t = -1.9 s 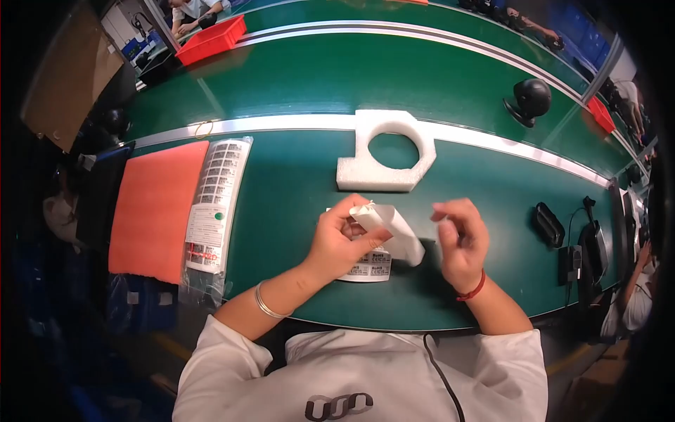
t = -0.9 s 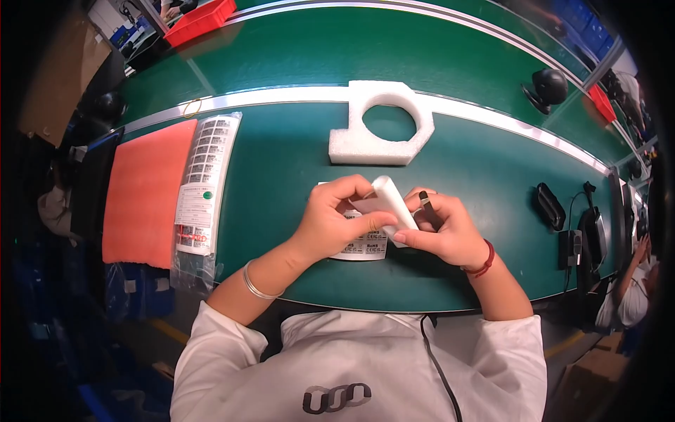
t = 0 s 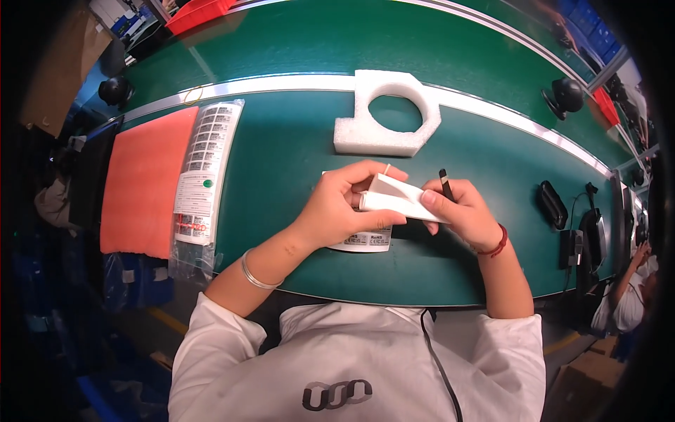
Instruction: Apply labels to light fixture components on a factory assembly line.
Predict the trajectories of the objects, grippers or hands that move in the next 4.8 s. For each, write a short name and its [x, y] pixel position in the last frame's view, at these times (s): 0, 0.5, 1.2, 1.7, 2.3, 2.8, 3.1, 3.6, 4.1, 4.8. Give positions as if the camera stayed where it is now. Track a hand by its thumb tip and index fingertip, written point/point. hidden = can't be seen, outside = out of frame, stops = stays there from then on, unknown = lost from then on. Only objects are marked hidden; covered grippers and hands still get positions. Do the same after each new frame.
rolled white backing paper: [404, 202] [415, 222] [462, 229] [457, 206] [473, 168] [452, 187] [451, 141] [435, 191] [453, 193] [462, 213]
black tweezers: [446, 187] [481, 158] [506, 176] stops
thin yellow rubber band: [386, 169] hidden hidden hidden hidden hidden [387, 118] [429, 164] [439, 174] hidden
left hand: [402, 219]/[403, 178] [408, 207]/[395, 204] [372, 255]/[379, 236] [436, 215]/[433, 208] [456, 169]/[453, 160] [450, 183]/[437, 169] [391, 127]/[395, 107] [456, 216]/[435, 146] [446, 220]/[446, 171] [454, 248]/[462, 230]
right hand: [422, 197]/[415, 211] [484, 159]/[494, 150] [450, 239]/[469, 192] [453, 196]/[469, 147] [460, 125]/[467, 94] [439, 209]/[458, 162] [453, 147]/[451, 134] [465, 149]/[463, 103] [470, 180]/[459, 140] [451, 168]/[459, 131]

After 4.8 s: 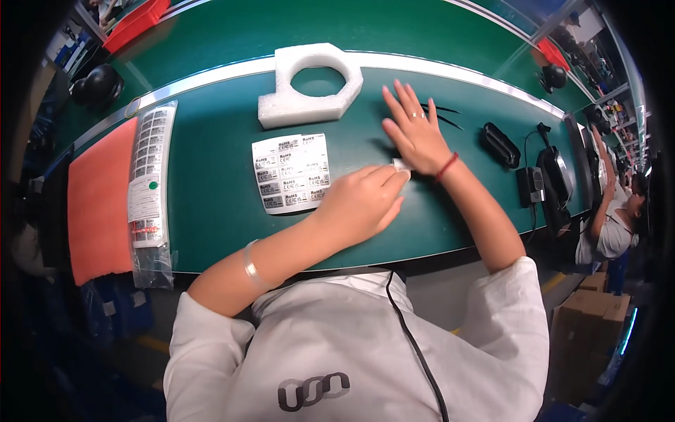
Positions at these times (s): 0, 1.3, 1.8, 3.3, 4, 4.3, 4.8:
rolled white backing paper: [402, 166] [390, 166] [388, 125] [345, 182] [346, 152] [222, 107] [203, 150]
black round light fixture: [102, 84] [102, 84] [102, 84] [102, 84] [102, 84] [102, 84] [187, 34]
left hand: [399, 201]/[403, 180] [382, 170]/[380, 162] [382, 131]/[381, 124] [295, 117]/[324, 71] [356, 170]/[351, 148] [234, 113]/[212, 112] [206, 139]/[202, 155]
right hand: [384, 125]/[387, 89] [389, 201]/[405, 152] [378, 122]/[398, 76] [352, 195]/[340, 166] [391, 106]/[364, 73] [246, 115]/[244, 95] [217, 58]/[210, 51]

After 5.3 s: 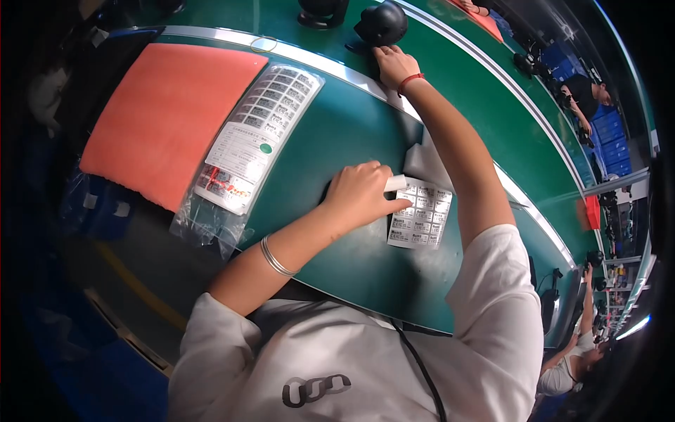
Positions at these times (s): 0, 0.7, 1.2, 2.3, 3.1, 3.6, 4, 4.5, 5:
rolled white backing paper: [393, 184] [385, 178] [358, 175] [390, 191] [394, 188] [410, 192] [412, 229] [411, 249] [409, 225]
black tweezers: [506, 203] [506, 203] [506, 203] [499, 210] [503, 238] [480, 250] [468, 251] [454, 252] [499, 256]
small RoHS label sheet: [420, 214] [413, 206] [401, 227] [397, 240] [440, 226] [446, 244] [434, 252] [426, 271] [419, 256]
black round light fixture: [380, 27] [467, 74] [488, 161] stops
left hand: [401, 199]/[383, 184] [401, 191]/[389, 183] [374, 188]/[371, 176] [399, 223]/[393, 192] [421, 217]/[425, 199] [432, 226]/[439, 194] [430, 238]/[428, 228] [423, 248]/[422, 243] [423, 234]/[422, 225]
right hand: [379, 60]/[377, 52] [477, 79]/[483, 68] [505, 163]/[523, 144] [506, 202]/[504, 187] [507, 241]/[509, 237] [462, 244]/[466, 241] [480, 246]/[471, 249] [441, 254]/[444, 245] [485, 237]/[475, 232]

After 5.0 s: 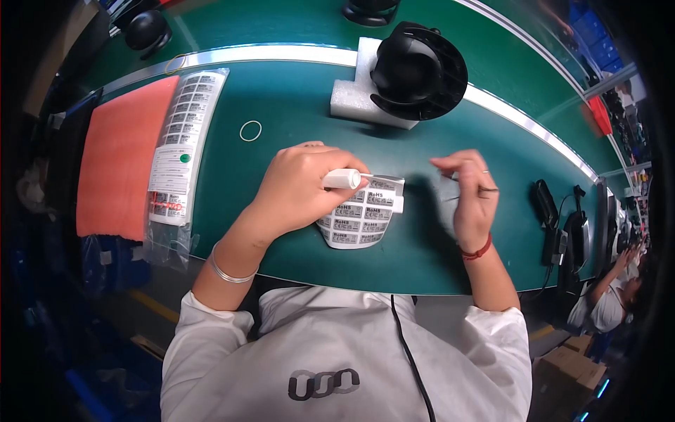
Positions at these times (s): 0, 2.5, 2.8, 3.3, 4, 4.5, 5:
rolled white backing paper: [342, 179] [354, 215] [355, 214] [355, 196] [355, 202] [361, 197] [345, 177]
black tweezers: [477, 187] [448, 163] [455, 146] [464, 61] [415, 42] [415, 78] [413, 135]
small RoHS label sheet: [361, 213] [380, 199] [381, 200] [372, 200] [372, 203] [377, 198] [367, 192]
black round light fixture: [418, 73] [418, 73] [418, 73] [419, 67] outside stops
black round light fixture: [370, 9] [370, 9] [370, 9] [370, 9] [370, 9] [498, 35] [412, 65]
left hand: [363, 184]/[359, 175] [363, 196]/[368, 179] [359, 197]/[370, 179] [361, 186]/[363, 175] [356, 191]/[361, 179] [359, 191]/[366, 175] [364, 174]/[359, 157]
right hand: [450, 166]/[437, 164] [436, 154]/[428, 142] [445, 139]/[439, 129] [434, 75]/[439, 46] [419, 33]/[417, 19] [499, 48]/[510, 51] [439, 89]/[451, 59]

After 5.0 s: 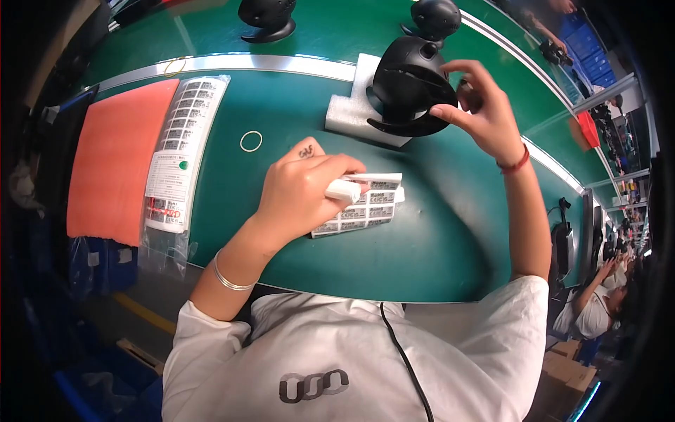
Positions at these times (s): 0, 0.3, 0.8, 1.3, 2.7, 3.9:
rolled white backing paper: [343, 191] [340, 191] [325, 183] [325, 187] [347, 193] [355, 203]
black tweezers: [406, 145] [401, 199] [456, 201] [491, 195] [435, 186] [422, 151]
small RoHS label sheet: [364, 206] [362, 220] [380, 217] [383, 209] [390, 188] [395, 193]
left hand: [361, 188]/[356, 172] [371, 207]/[365, 185] [365, 194]/[358, 190] [364, 189]/[360, 185] [368, 198]/[369, 155] [374, 206]/[379, 173]
right hand: [434, 109]/[447, 80] [393, 212]/[392, 189] [412, 210]/[416, 179] [465, 175]/[445, 177] [439, 189]/[430, 175] [427, 163]/[424, 152]

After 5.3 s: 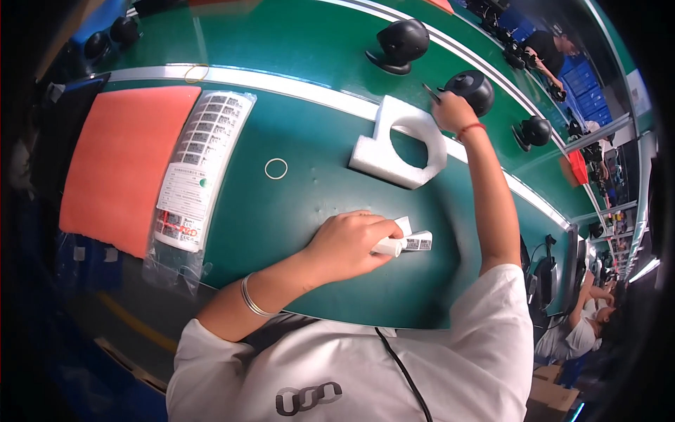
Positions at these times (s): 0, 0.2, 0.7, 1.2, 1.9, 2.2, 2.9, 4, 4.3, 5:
rolled white backing paper: [387, 247] [385, 234] [362, 213] [353, 208] [346, 199] [349, 218] [352, 214] [363, 222] [355, 214] [351, 217]
black tweezers: [431, 94] [441, 101] [476, 131] [442, 239] [486, 225] [474, 235] [452, 241] [464, 229] [471, 221] [468, 212]
small RoHS label sheet: [413, 238] [416, 236] [402, 223] [389, 240] [388, 234] [389, 242] [390, 236] [399, 234] [401, 231] [398, 236]
black round light fixture: [467, 93] [470, 101] [450, 139] [433, 141] stops
left hand: [386, 252]/[394, 237] [394, 238]/[397, 222] [391, 220]/[387, 204] [389, 221]/[375, 217] [386, 212]/[385, 206] [387, 219]/[384, 217] [384, 226]/[392, 210] [382, 233]/[378, 221] [379, 227]/[377, 210] [362, 231]/[376, 222]
right hand: [438, 106]/[439, 107] [464, 133]/[459, 122] [467, 143]/[473, 126] [410, 233]/[416, 222] [460, 236]/[468, 208] [440, 244]/[453, 220] [427, 240]/[435, 232] [440, 232]/[446, 219] [443, 223]/[442, 218] [446, 206]/[449, 200]

